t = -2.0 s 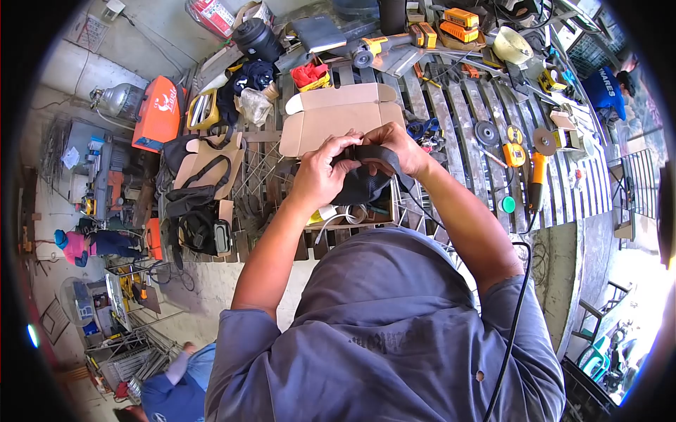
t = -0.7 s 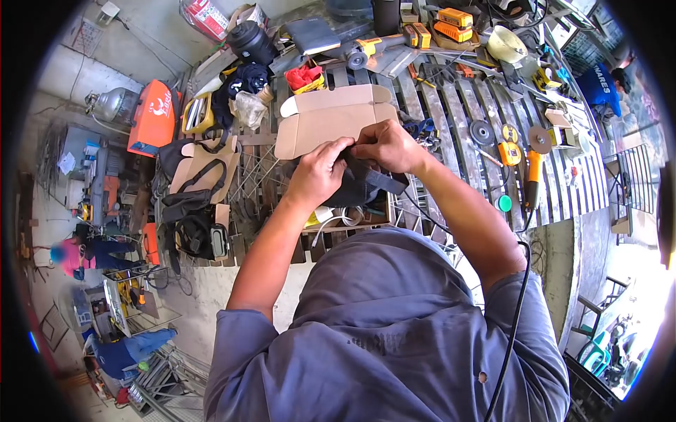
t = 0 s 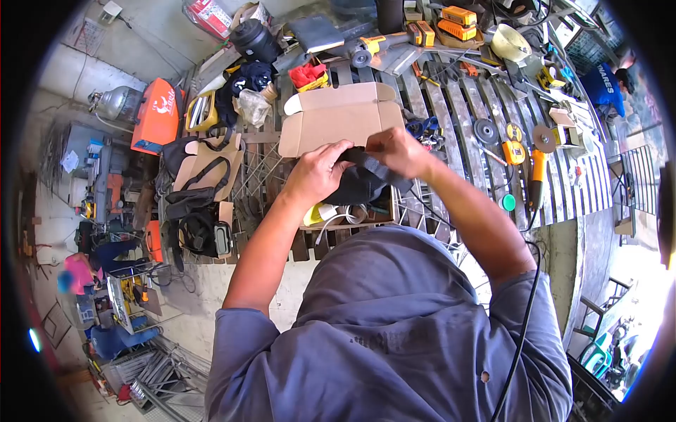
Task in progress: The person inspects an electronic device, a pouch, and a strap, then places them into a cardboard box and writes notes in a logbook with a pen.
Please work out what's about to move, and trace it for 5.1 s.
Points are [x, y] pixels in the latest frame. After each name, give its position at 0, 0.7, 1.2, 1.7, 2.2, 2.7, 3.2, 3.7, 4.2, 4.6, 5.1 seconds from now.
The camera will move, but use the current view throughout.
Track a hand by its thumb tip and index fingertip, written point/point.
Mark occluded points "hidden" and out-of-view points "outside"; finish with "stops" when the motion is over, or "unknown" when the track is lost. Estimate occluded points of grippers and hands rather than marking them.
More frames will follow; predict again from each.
black pouch with buckle strap: [355, 185] [339, 179] [341, 180] [330, 169] [310, 168] [390, 275] [348, 347] [294, 270] [199, 364] [222, 365] [191, 305]
left hand: [347, 162]/[351, 142] [293, 146]/[297, 124] [287, 154]/[284, 137] [241, 120]/[234, 97] outside [405, 103]/[409, 35] unknown
right hand: [365, 158]/[370, 154] [369, 158]/[367, 162] [372, 167]/[368, 153] [370, 142]/[370, 135] [350, 136]/[382, 140] [582, 98]/[501, 23] unknown

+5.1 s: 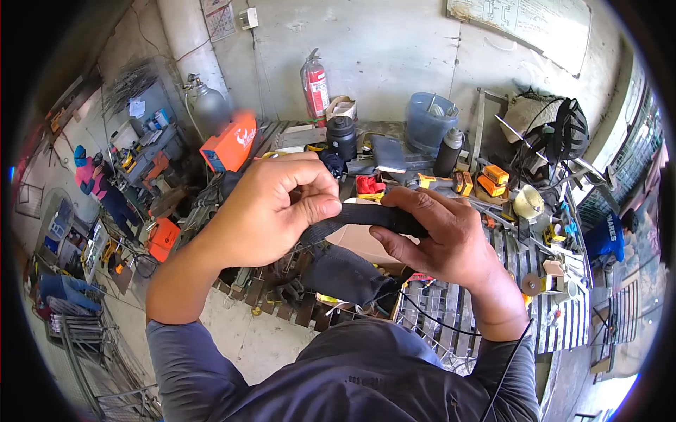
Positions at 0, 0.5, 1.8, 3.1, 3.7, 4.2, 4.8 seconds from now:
black pouch with buckle strap: [344, 276] [341, 277] [359, 287] [472, 336] [487, 383] [522, 376] [472, 381]
left hand: [342, 207]/[325, 204] [290, 165]/[301, 182] [366, 202]/[358, 224] [581, 298]/[603, 230] [582, 327]/[608, 300] [579, 269]/[576, 252] [575, 312]/[574, 304]
right hand: [377, 236]/[388, 199] [400, 230]/[413, 201] [382, 244]/[388, 211] [637, 310]/[635, 265] [626, 314]/[614, 305] [639, 305]/[642, 279] [584, 339]/[601, 288]

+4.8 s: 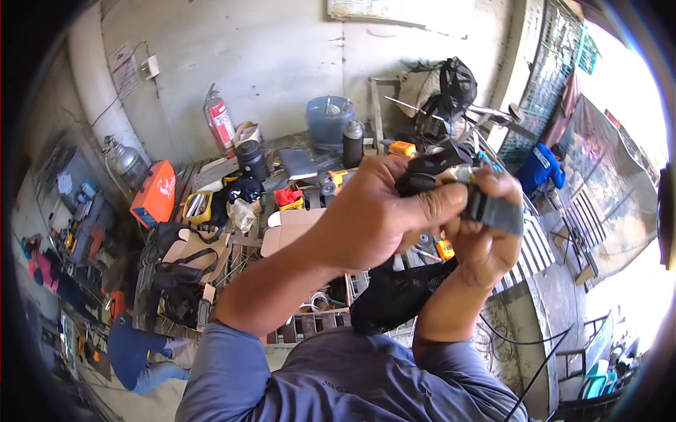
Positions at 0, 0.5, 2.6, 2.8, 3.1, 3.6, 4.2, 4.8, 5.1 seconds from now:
black pouch with buckle strap: [395, 296] [355, 269] hidden hidden hidden [477, 354] [494, 370] [495, 357] [494, 354]
left hand: [458, 202]/[459, 199] [256, 293]/[263, 298] unknown
right hand: [485, 221]/[485, 178] [606, 232]/[609, 215] unknown

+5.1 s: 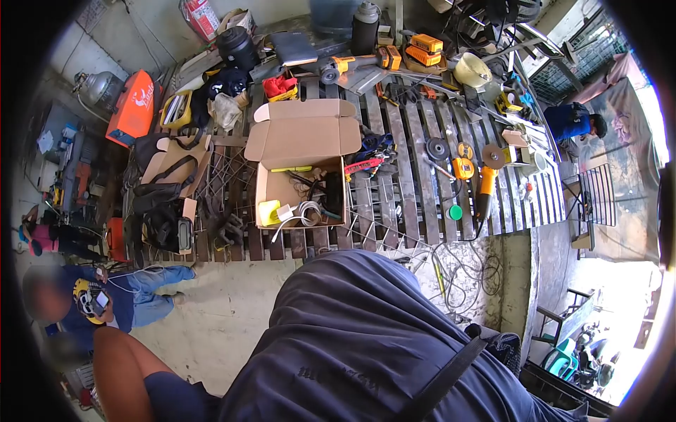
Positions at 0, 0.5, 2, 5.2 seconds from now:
black pouch with buckle strap: [501, 347] [497, 350] [474, 361] hidden
right hand: [447, 308]/[446, 308] [443, 308]/[442, 308] [437, 291]/[431, 282] unknown

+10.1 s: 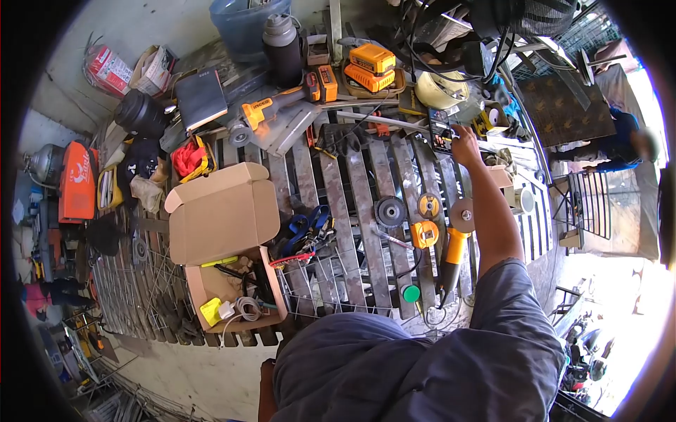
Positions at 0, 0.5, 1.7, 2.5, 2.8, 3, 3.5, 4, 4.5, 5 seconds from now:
black smartphone: [440, 131] [441, 131] [440, 130] [440, 130] [441, 130] [441, 130] [441, 130] [442, 127] [454, 123] [450, 122]
right hand: [456, 139]/[452, 124] [459, 140]/[454, 124] [451, 125]/[446, 105] [453, 128]/[444, 106] [454, 131]/[445, 106] [453, 132]/[444, 106] [437, 124]/[459, 117] [431, 127]/[451, 118] [449, 137]/[466, 121] [448, 138]/[464, 115]

